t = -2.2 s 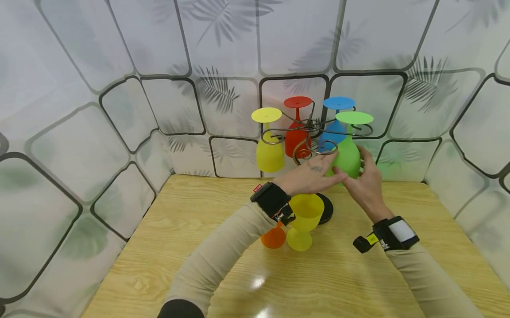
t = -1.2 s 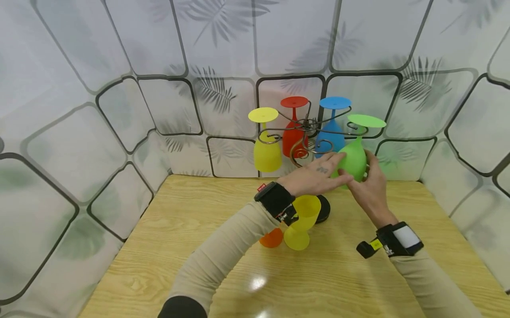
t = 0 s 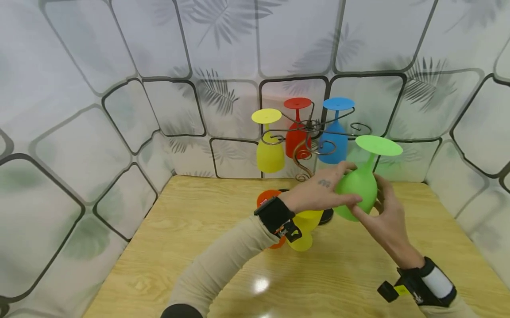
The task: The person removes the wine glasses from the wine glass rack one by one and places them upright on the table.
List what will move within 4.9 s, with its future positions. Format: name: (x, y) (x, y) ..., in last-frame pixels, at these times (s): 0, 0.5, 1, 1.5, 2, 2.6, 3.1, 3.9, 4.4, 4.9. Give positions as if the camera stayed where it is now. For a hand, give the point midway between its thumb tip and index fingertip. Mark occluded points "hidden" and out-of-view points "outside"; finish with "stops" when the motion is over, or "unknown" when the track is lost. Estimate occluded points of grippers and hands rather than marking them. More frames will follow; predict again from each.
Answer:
green plastic wine glass: (361, 184) (357, 194) (356, 195) (359, 202) (364, 198) (349, 203) (342, 213) (337, 219) (338, 221) (339, 223)
left hand: (357, 182) (357, 192) (356, 189) (351, 187) (348, 184) (343, 188) (339, 198) (336, 203) (337, 205) (333, 201)
right hand: (359, 187) (389, 189) (364, 217) (359, 215) (368, 200) (356, 201) (348, 206) (343, 211) (343, 213) (345, 216)

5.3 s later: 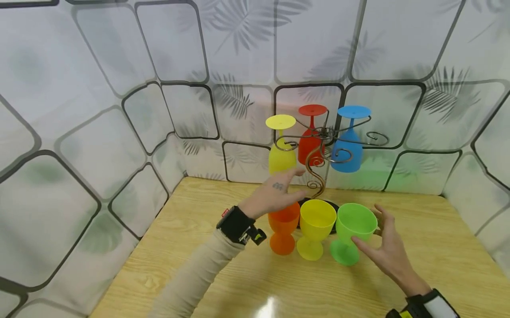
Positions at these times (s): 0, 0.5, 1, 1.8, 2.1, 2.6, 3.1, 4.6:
yellow plastic wine glass: (282, 152) (282, 153) (281, 152) (284, 150) (287, 149) (290, 153) (286, 157) (261, 170)
left hand: (307, 181) (278, 152) (280, 147) (285, 145) (288, 146) (292, 149) (287, 152) (261, 164)
right hand: (362, 220) (357, 207) (345, 205) (341, 209) (341, 210) (341, 211) (337, 210) (320, 206)

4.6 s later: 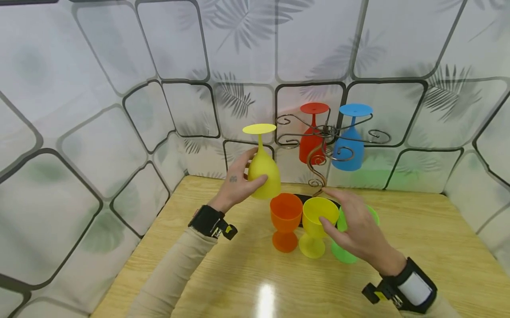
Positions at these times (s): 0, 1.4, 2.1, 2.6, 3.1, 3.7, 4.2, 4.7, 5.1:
yellow plastic wine glass: (263, 168) (264, 181) (262, 186) (263, 193) (268, 202) (273, 217) (279, 228) (287, 238) (286, 245)
left hand: (263, 162) (264, 169) (254, 171) (249, 175) (252, 187) (264, 202) (274, 217) (280, 228) (280, 233)
right hand: (322, 203) (277, 210) (270, 209) (273, 202) (277, 201) (278, 211) (283, 220) (290, 230) (288, 237)

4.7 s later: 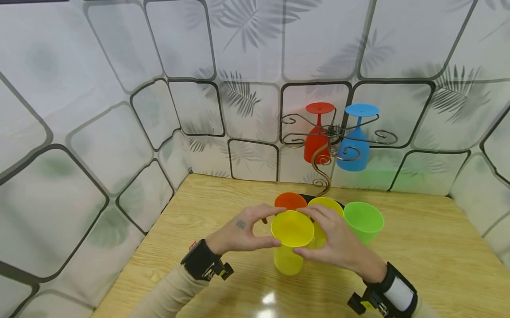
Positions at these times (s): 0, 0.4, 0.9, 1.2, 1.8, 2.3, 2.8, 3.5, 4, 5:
left hand: (284, 227) (284, 233) (283, 235) (281, 232) (280, 231) (276, 222) (279, 196) (281, 157) (289, 155) (303, 163)
right hand: (294, 230) (293, 236) (290, 239) (289, 237) (289, 239) (287, 242) (316, 210) (362, 156) (356, 145) (360, 147)

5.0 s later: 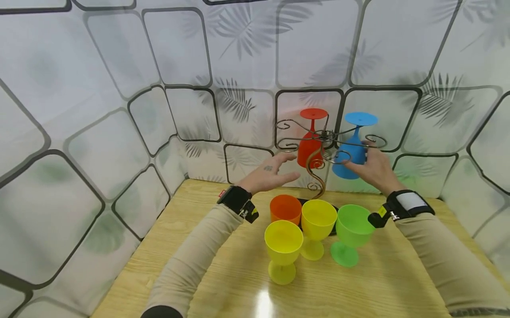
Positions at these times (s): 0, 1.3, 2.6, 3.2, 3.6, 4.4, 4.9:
blue plastic wine glass: (352, 152) (345, 147) (363, 154) (369, 160) (373, 165) (380, 178) (380, 189)
left hand: (298, 167) (320, 177) (342, 168) (357, 171) (360, 175) (368, 187) (372, 197)
right hand: (352, 150) (347, 146) (365, 151) (369, 158) (375, 163) (382, 175) (386, 187)

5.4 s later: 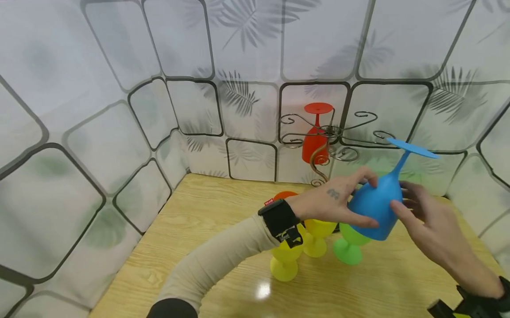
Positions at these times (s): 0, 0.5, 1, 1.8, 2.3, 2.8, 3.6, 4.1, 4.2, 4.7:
blue plastic wine glass: (381, 199) (375, 208) (384, 231) (347, 244) (334, 250) (327, 251) (324, 253) stops
left hand: (374, 205) (363, 207) (356, 205) (343, 234) (331, 239) (326, 240) (325, 241) (325, 242) (325, 242) (320, 219)
right hand: (394, 191) (382, 234) unknown

